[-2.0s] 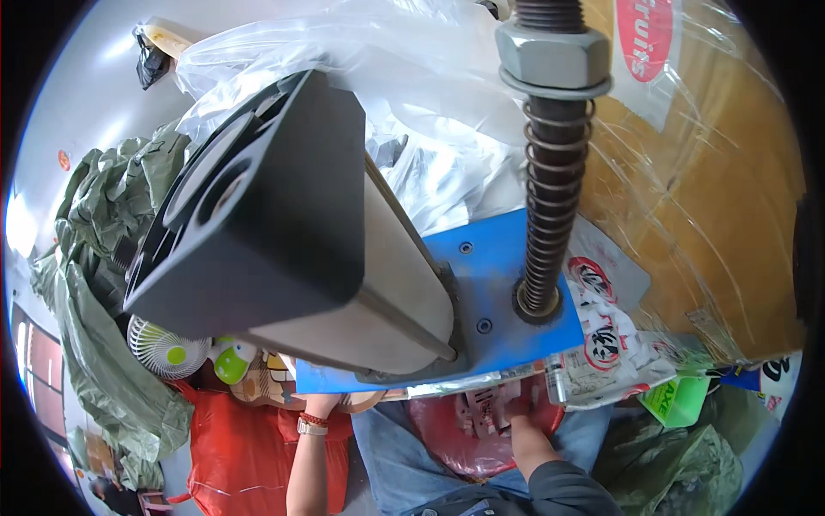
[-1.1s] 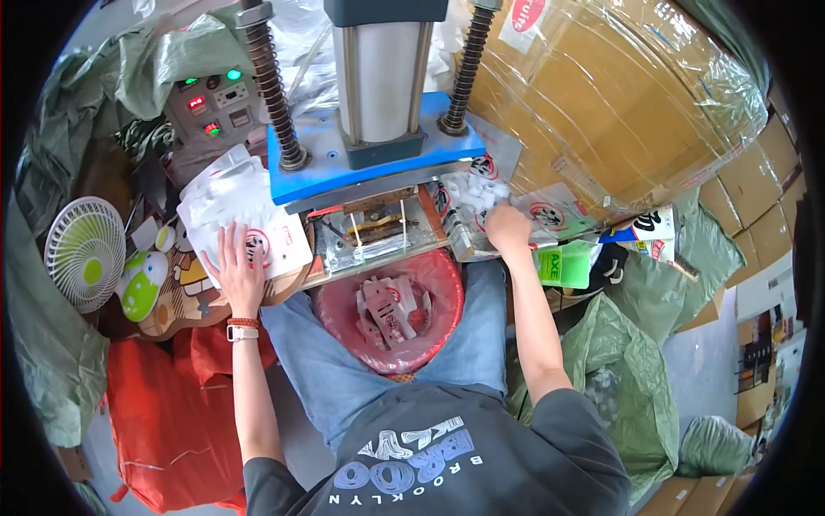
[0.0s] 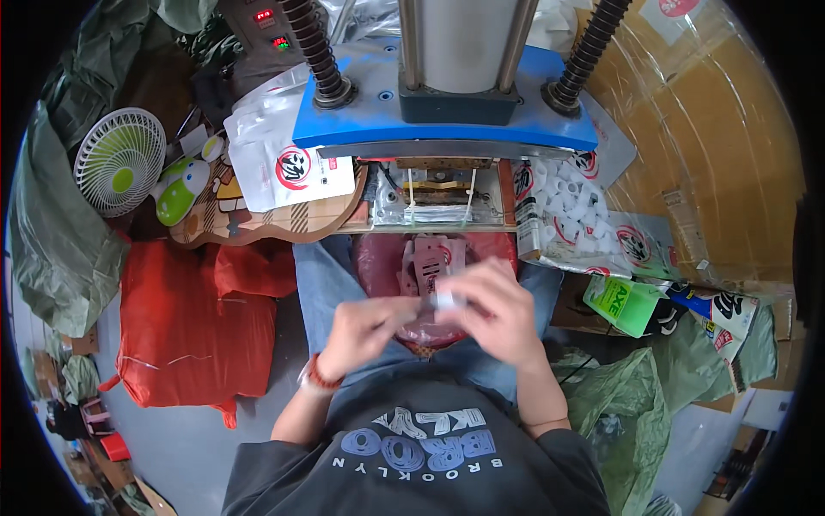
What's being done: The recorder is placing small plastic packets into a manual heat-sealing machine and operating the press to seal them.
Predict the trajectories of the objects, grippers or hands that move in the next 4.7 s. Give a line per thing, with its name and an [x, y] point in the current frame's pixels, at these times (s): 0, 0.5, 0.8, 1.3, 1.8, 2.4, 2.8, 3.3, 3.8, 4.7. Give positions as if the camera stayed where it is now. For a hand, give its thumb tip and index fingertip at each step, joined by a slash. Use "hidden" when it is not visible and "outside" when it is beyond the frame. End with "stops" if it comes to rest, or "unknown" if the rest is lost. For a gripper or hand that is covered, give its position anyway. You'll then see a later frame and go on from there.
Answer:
silver printed pouch: [415, 311] [436, 242] [437, 239] [437, 239] hidden hidden hidden hidden hidden hidden
silver printed pouch: [294, 168] [294, 168] [313, 203] [397, 326] [441, 241] [442, 241] [442, 241] hidden hidden hidden
silver printed pouch: hidden hidden [292, 168] [292, 168] [292, 168] [320, 229] [410, 309] [424, 262] [444, 256] [440, 241]
silver printed pouch: hidden hidden hidden hidden hidden [292, 168] [292, 168] [292, 168] [292, 168] [339, 259]
white plastic spout: [445, 301] hidden hidden hidden hidden hidden [444, 182] hidden hidden hidden
white plastic spout: hidden hidden hidden hidden hidden [545, 287] [509, 251] [472, 215] [442, 189] hidden
left hand: [406, 317]/[411, 310] [419, 222]/[420, 219] [324, 239]/[314, 208] [368, 342]/[378, 330] [419, 229]/[428, 238] [309, 267]/[318, 245] [389, 330]/[399, 317] [390, 309]/[414, 287] [425, 245]/[429, 253] [319, 289]/[334, 264]
right hand: [436, 327]/[448, 280] [539, 251]/[545, 240] [537, 280]/[549, 256] [448, 384]/[442, 373] [571, 235]/[579, 225] [526, 296]/[554, 278] [442, 355]/[447, 334] [485, 325]/[491, 303] [538, 261]/[564, 224] [468, 297]/[496, 263]

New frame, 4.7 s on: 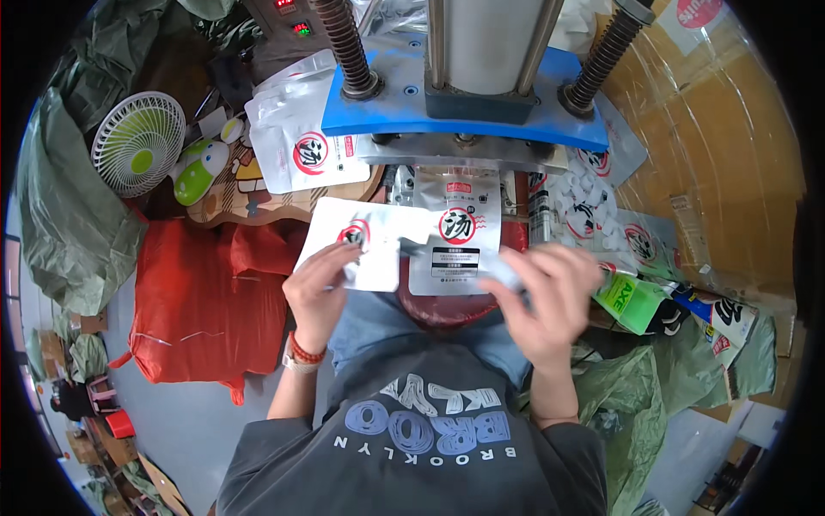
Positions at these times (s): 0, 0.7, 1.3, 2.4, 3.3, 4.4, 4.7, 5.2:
silver printed pouch: [358, 241] [456, 225] [455, 226] hidden hidden hidden hidden hidden
silver printed pouch: [311, 152] [311, 152] [323, 205] [458, 234] hidden [441, 261] [425, 254] [435, 260]
silver printed pouch: hidden hidden [307, 150] [307, 150] [455, 267] [413, 234] [394, 240] [398, 255]
white plastic spout: [503, 272] [449, 169] hidden hidden hidden hidden hidden hidden
white plastic spout: hidden hidden hidden hidden [460, 233] [429, 184] [422, 173] [424, 217]
left hand: [336, 269]/[353, 246] [442, 220]/[449, 225] [323, 235]/[329, 217] [393, 191]/[376, 171] [430, 287]/[433, 283] [409, 211]/[416, 212] [398, 224]/[405, 221] [401, 255]/[400, 256]
right hand: [480, 282]/[507, 252] [577, 230]/[588, 214] [533, 272]/[554, 250] [552, 248]/[557, 236] [473, 311]/[493, 240] [428, 269]/[443, 260] [436, 258]/[435, 264] [465, 254]/[468, 251]

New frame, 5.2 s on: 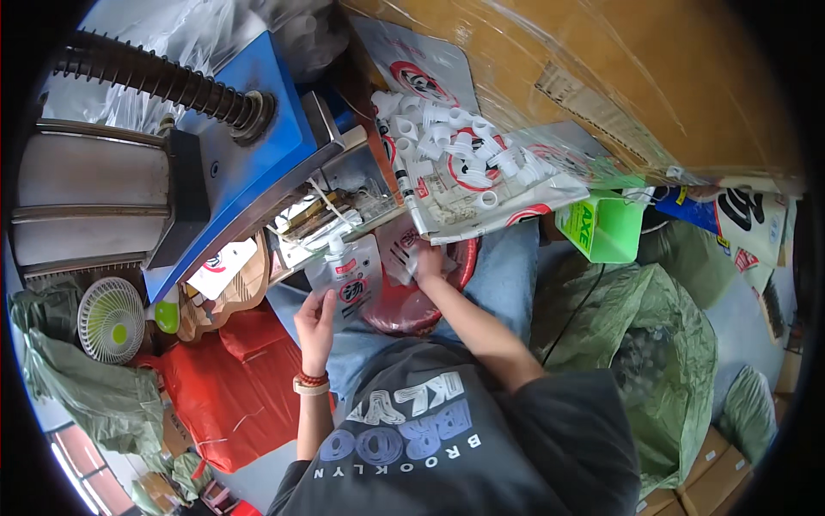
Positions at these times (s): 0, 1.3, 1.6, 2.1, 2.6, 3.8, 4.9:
silver printed pouch: [409, 249] [421, 343] [368, 343] [318, 345] [287, 289] hidden hidden
small red bag: [254, 335] [254, 335] [254, 335] [260, 326] [261, 339] [273, 301] [253, 316]
white plastic spout: hidden [361, 301] [291, 332] [251, 364] hidden hidden hidden
left hand: [332, 294]/[335, 293] [335, 395]/[321, 368] [260, 338]/[245, 341] [297, 327]/[291, 318] [277, 346]/[258, 357] [263, 273]/[262, 261] [418, 321]/[419, 307]
right hand: [424, 235]/[428, 229] [400, 373]/[389, 355] [339, 368]/[331, 353] [277, 351]/[272, 352] [264, 292]/[268, 269] [368, 394]/[344, 367] outside

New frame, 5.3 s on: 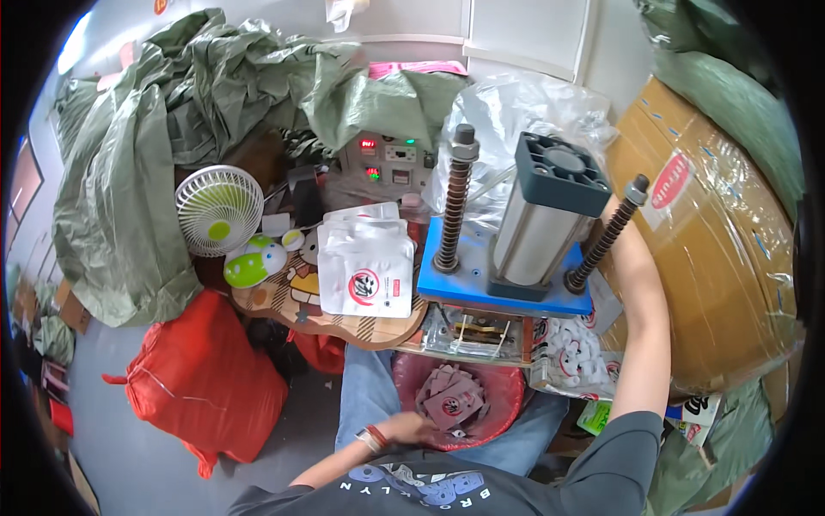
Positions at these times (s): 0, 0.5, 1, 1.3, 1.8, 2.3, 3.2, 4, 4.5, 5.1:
silver printed pouch: [365, 284] [365, 284] [365, 284] [365, 284] [365, 284] [365, 284] [380, 341] [473, 392] [482, 361] [482, 361]
silver printed pouch: hidden hidden hidden hidden hidden hidden [371, 298] [371, 298] [371, 298] [420, 379]
white plastic spout: hidden hidden hidden hidden hidden hidden [564, 397] [480, 368] hidden hidden
left hand: [431, 438]/[434, 428] [413, 293]/[396, 250] [418, 305]/[397, 263] [415, 305]/[399, 263] [419, 305]/[398, 260] [415, 294]/[396, 255] [360, 354]/[376, 341] [462, 403]/[463, 402] [430, 341]/[410, 311] [405, 399]/[423, 387]
right hand: [558, 134]/[564, 120] [586, 163]/[588, 150] [592, 170]/[591, 161] [588, 163]/[586, 156] [561, 134]/[559, 131] [666, 322]/[673, 310] [548, 403]/[559, 384] [489, 408]/[518, 358] [552, 384]/[555, 380] [473, 423]/[477, 401]

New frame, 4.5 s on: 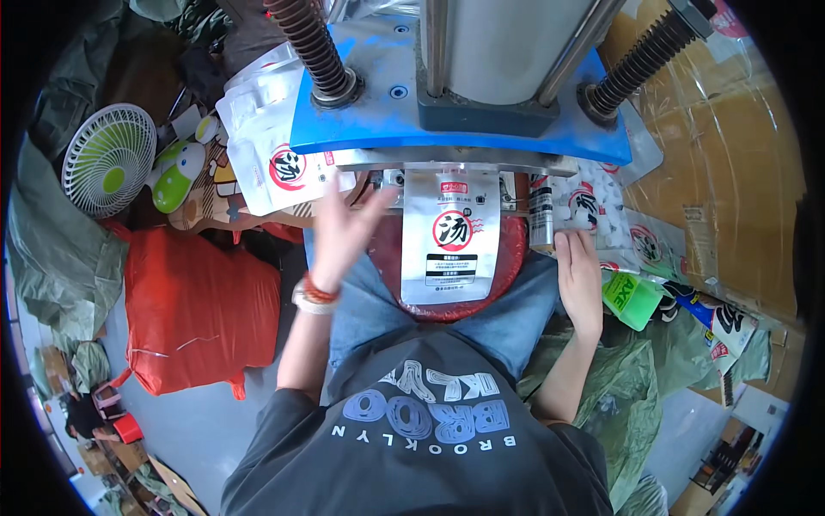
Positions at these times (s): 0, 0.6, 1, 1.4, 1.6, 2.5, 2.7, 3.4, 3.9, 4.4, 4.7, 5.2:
silver printed pouch: [287, 168] [370, 266] [445, 266] [449, 233] [451, 233] hidden hidden hidden hidden hidden hidden hidden
silver printed pouch: hidden [290, 169] [290, 169] [290, 169] [289, 166] [451, 255] [452, 233] [451, 232] hidden hidden hidden hidden
silver printed pouch: hidden hidden hidden hidden hidden [289, 168] [289, 168] [337, 240] [428, 288] [450, 232] stops
silver printed pouch: hidden hidden hidden hidden hidden hidden hidden [288, 168] [288, 168] [288, 168] [317, 208] [414, 314]
white plastic spout: hidden hidden hidden hidden [568, 249] [455, 177] hidden hidden hidden hidden hidden hidden
white plastic spout: hidden hidden hidden hidden hidden hidden hidden [597, 222] [459, 285] hidden hidden hidden
white plastic spout: hidden hidden hidden hidden hidden hidden hidden hidden hidden hidden [589, 257] [450, 349]
left hand: [386, 198]/[350, 165] [357, 298]/[373, 281] [436, 276]/[439, 271] [440, 213]/[440, 202] [356, 217]/[315, 168] [438, 238]/[440, 243] [439, 206]/[445, 202] [324, 264]/[338, 241] [418, 296]/[423, 280] [422, 204]/[405, 181] [326, 233]/[334, 209] [410, 326]/[422, 307]
right hand: [560, 243]/[564, 236] [449, 332]/[446, 309] [480, 283]/[501, 231] [553, 231]/[562, 216] [557, 261]/[569, 238] [525, 252]/[560, 193] [562, 210]/[571, 189] [580, 238]/[590, 215] [462, 309]/[466, 262] [557, 234]/[562, 218] [569, 272]/[583, 245] [448, 356]/[462, 317]

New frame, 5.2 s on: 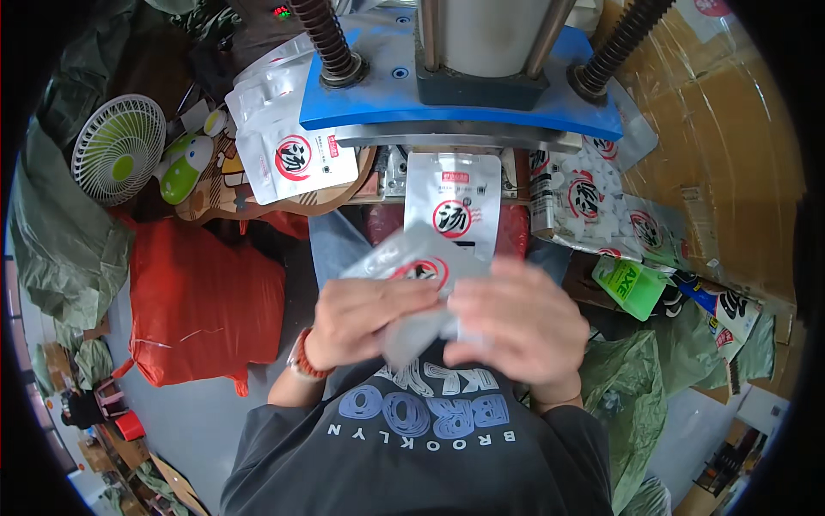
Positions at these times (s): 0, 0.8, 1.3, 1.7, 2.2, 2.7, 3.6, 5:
silver printed pouch: [415, 284] [454, 210] [454, 210] hidden hidden hidden hidden hidden
silver printed pouch: [295, 157] [303, 165] [408, 279] [452, 226] [455, 213] [455, 213] hidden hidden
silver printed pouch: hidden hidden [294, 157] [294, 157] [298, 163] [393, 264] [449, 230] [449, 230]
white plastic spout: hidden [577, 236] [461, 359] [451, 152] hidden hidden hidden hidden
left hand: [412, 306]/[424, 287] [341, 208]/[320, 164] [396, 300]/[407, 283] [442, 208]/[448, 211] [344, 206]/[320, 161] [377, 285]/[395, 264] [297, 213]/[288, 197] [342, 201]/[302, 165]
right hand: [449, 332]/[462, 288] [563, 246]/[569, 227] [435, 373]/[442, 330] [562, 219]/[597, 173] [560, 246]/[574, 225] [439, 329]/[434, 310] [552, 210]/[557, 225] [587, 209]/[595, 190]

